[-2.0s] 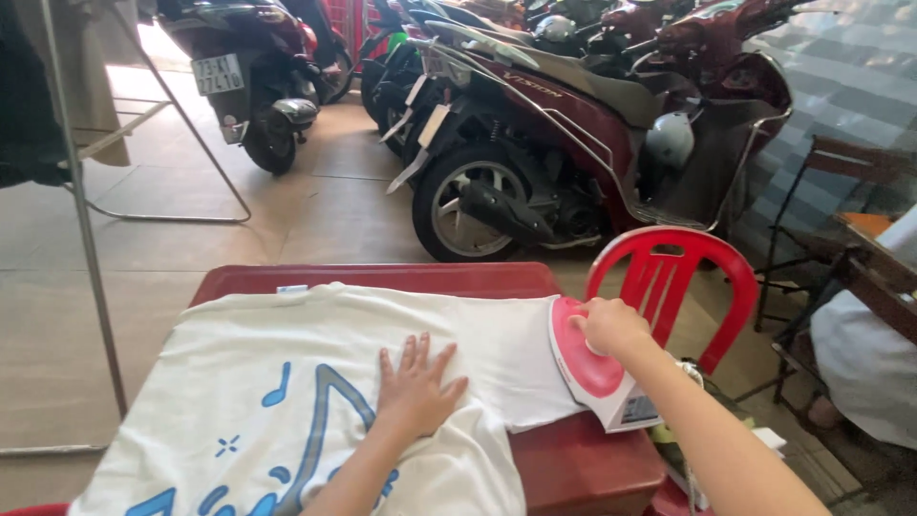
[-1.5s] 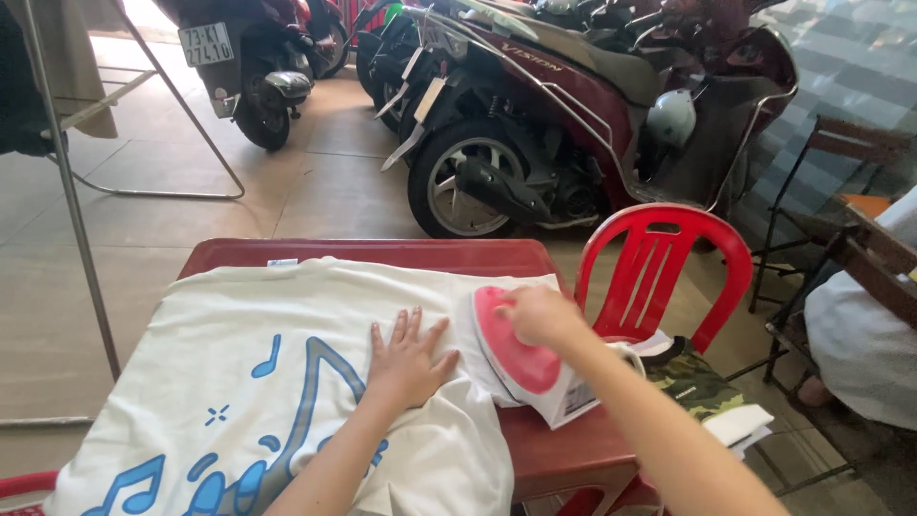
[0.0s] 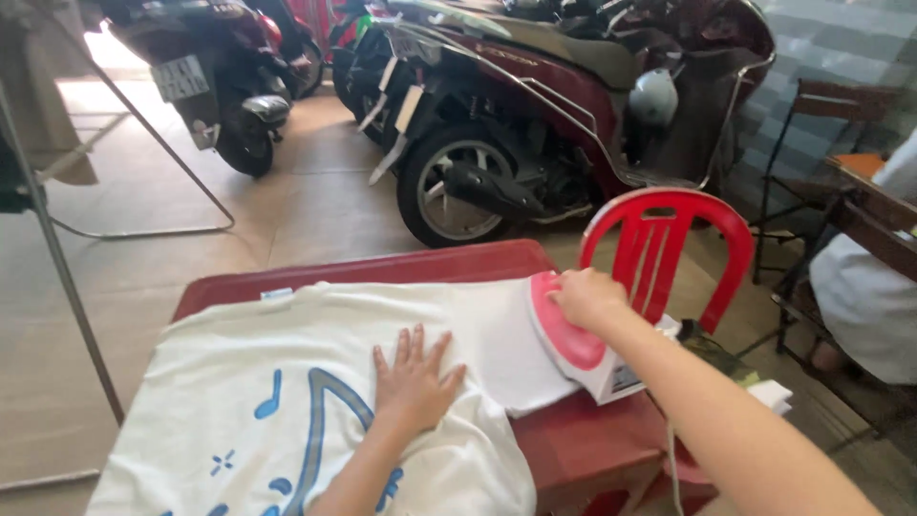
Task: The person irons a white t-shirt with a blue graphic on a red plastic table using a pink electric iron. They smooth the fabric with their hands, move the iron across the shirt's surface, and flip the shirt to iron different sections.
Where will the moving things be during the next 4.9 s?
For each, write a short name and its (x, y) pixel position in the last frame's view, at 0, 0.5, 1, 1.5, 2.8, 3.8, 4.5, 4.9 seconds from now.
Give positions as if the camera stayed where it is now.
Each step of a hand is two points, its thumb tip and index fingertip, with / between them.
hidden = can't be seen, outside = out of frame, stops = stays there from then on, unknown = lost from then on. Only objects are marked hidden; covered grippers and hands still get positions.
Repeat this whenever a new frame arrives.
pink and white electric iron: (576, 335) (656, 300) (525, 193) (516, 204) (506, 224) stops
white t-shirt with blue graphic: (304, 416) (304, 416) (304, 416) (304, 416) (503, 395) (509, 393) (523, 415) (534, 422)
left hand: (464, 366)/(448, 333) (472, 366)/(454, 332) (472, 357)/(453, 325) (471, 360)/(454, 326) (267, 397)/(261, 355) (305, 377)/(291, 329) (351, 436)/(343, 364) (377, 455)/(393, 370)
right hand: (550, 290)/(566, 291) (636, 270)/(681, 291) (535, 195)/(540, 211) (533, 207)/(534, 205) (673, 278)/(674, 274) (337, 503)/(316, 427) (401, 360)/(419, 319) (448, 367)/(470, 323)

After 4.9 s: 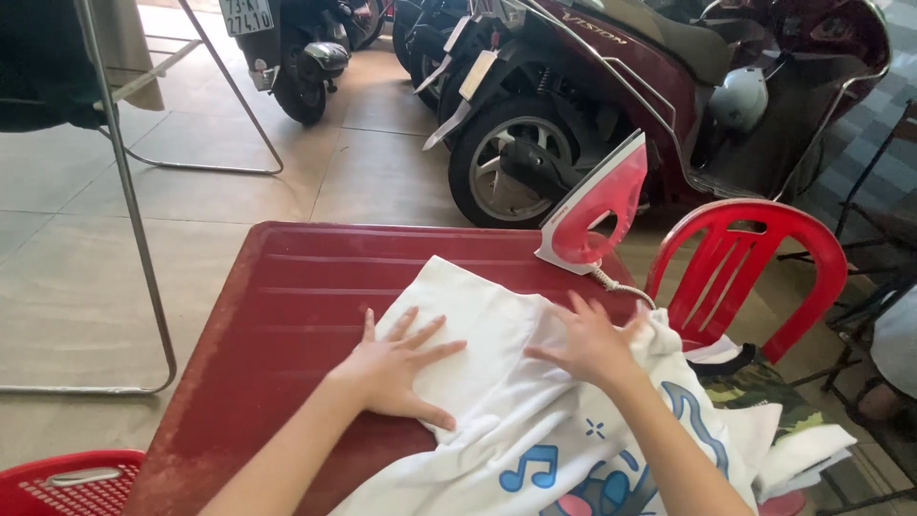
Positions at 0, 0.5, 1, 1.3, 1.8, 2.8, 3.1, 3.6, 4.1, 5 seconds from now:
pink and white electric iron: (596, 209) (596, 209) (593, 211) (514, 238) (472, 332) (465, 316) (464, 323) (460, 319) (457, 315) (450, 322)
left hand: (454, 431)/(465, 344) (432, 358)/(429, 305) (380, 336)/(373, 296) (346, 337)/(337, 321) (374, 366)/(346, 323) (358, 361)/(360, 347) (357, 363)/(348, 339) (355, 364)/(342, 355) (344, 364)/(340, 357) (346, 364)/(341, 358)
right hand: (520, 350)/(544, 307) (602, 241)/(637, 230) (643, 195)/(620, 202) (527, 196)/(533, 229) (439, 321)/(472, 318) (439, 297)/(464, 299) (433, 302)/(456, 306) (427, 300)/(456, 303) (416, 293)/(452, 297) (416, 299)/(442, 304)

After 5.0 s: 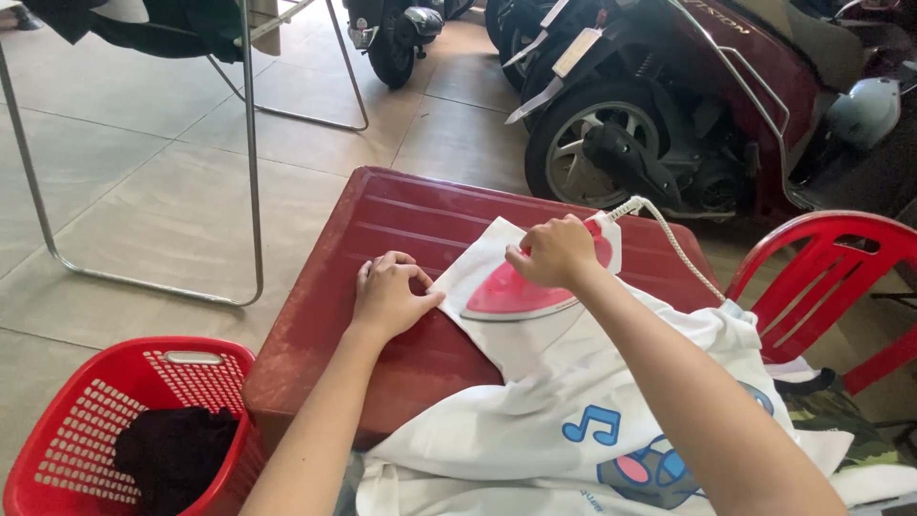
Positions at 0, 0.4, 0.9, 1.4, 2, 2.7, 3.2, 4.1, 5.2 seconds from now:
pink and white electric iron: (536, 278) (532, 278) (532, 281) (538, 281) (546, 290) (548, 293) (552, 296) (544, 299) (517, 256)
left hand: (438, 297)/(433, 292) (434, 287)/(430, 289) (432, 288)/(429, 288) (434, 289)/(430, 289) (434, 287)/(430, 291) (436, 269)/(419, 282) (447, 288)/(435, 302) (435, 280)/(425, 292) (419, 257)/(413, 252)
right hand: (511, 250)/(530, 261) (504, 252)/(530, 264) (504, 253)/(525, 263) (511, 257)/(537, 268) (516, 268)/(545, 280) (528, 255)/(543, 259) (530, 267)/(548, 283) (527, 270)/(539, 283) (495, 218)/(506, 231)

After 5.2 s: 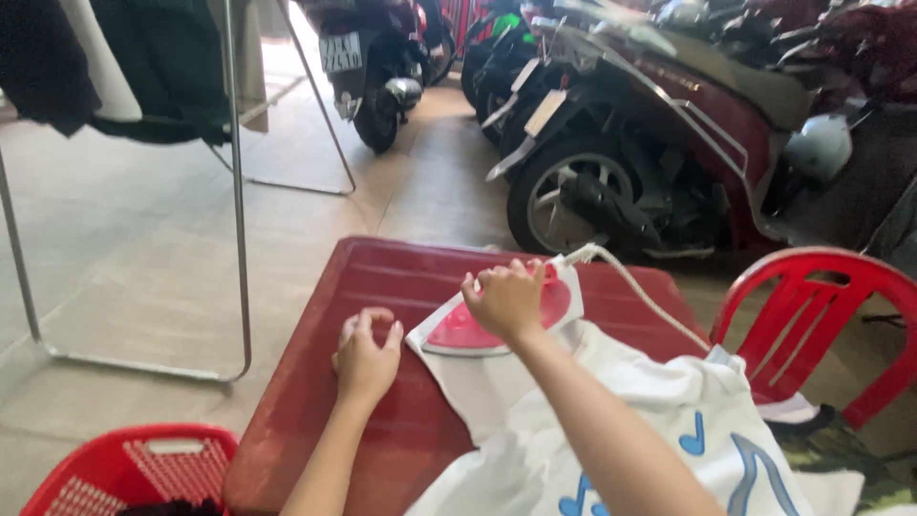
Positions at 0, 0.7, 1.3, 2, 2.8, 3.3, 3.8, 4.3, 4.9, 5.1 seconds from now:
pink and white electric iron: (494, 315) (492, 305) (489, 316) (499, 292) (579, 266) (556, 307) (553, 299) (554, 275) (520, 307) (560, 286)
left hand: (397, 326)/(392, 321) (417, 350)/(414, 335) (411, 348)/(408, 333) (411, 349)/(408, 333) (409, 348)/(405, 332) (472, 396)/(429, 324) (472, 396)/(416, 320) (470, 395)/(414, 320) (464, 390)/(413, 325) (462, 391)/(411, 325)
right hand: (470, 280)/(483, 291) (471, 276)/(486, 288) (469, 289)/(488, 295) (486, 270)/(516, 285) (549, 248)/(598, 267) (517, 304)/(570, 295) (516, 305)/(565, 294) (512, 277)/(565, 275) (486, 315)/(525, 288) (516, 281)/(567, 275)

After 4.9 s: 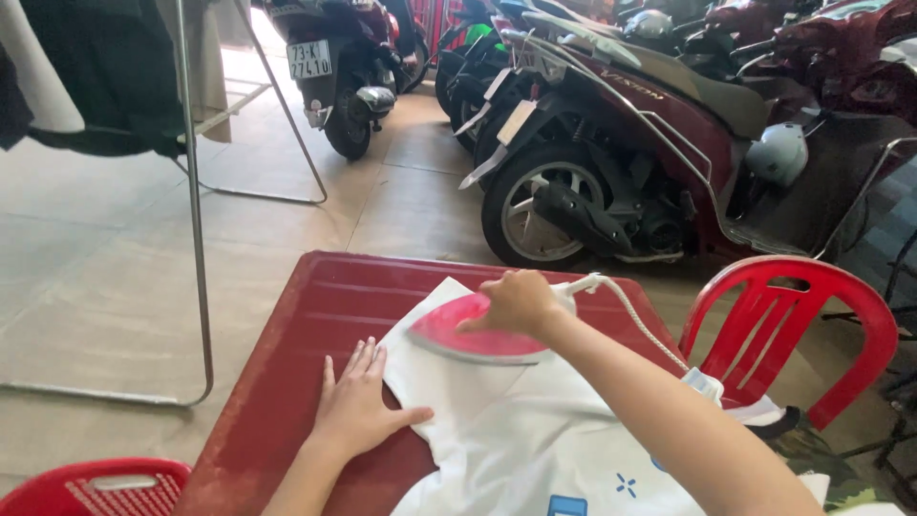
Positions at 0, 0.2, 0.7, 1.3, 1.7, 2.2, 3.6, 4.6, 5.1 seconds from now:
pink and white electric iron: (487, 328) (528, 303) (645, 255) (660, 269) stops
white t-shirt with blue graphic: (598, 451) (598, 451) (598, 451) (590, 449) (527, 434) (430, 427) (459, 365) (343, 308) (366, 190)
left hand: (435, 412)/(381, 345) (433, 413)/(380, 344) (413, 391)/(397, 342) (461, 414)/(447, 425) (331, 323)/(314, 316) (235, 344)/(240, 338) (99, 179)/(103, 168) (51, 100)/(37, 101) (82, 169)/(76, 166)
right hand: (457, 332)/(497, 302) (488, 295)/(539, 288) (648, 240)/(662, 273) (660, 318)/(684, 298) (778, 455)/(774, 450) outside (840, 304)/(815, 289) (612, 151)/(621, 168) (684, 137)/(674, 147)

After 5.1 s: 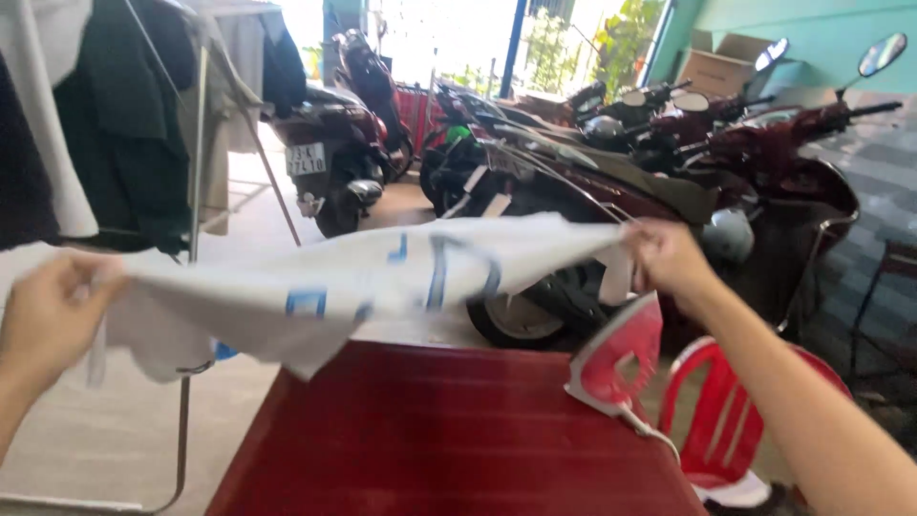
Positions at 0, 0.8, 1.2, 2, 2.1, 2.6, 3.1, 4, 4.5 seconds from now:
white t-shirt with blue graphic: (365, 284) (440, 461) (452, 496) (458, 490) (458, 490) (457, 450) (461, 448) (450, 455) (449, 457)
left hand: (124, 273)/(118, 270) outside outside (370, 394)/(370, 387) (409, 385)/(402, 385) (418, 394)/(403, 393) (402, 389)/(393, 391) (546, 395)/(530, 398) (535, 404)/(531, 397)
right hand: (625, 238)/(619, 246) outside (669, 499)/(685, 487) (640, 435)/(644, 427) (577, 407)/(572, 396) (516, 390)/(520, 393) (558, 388)/(550, 398) (617, 430)/(623, 433) (615, 433)/(632, 427)

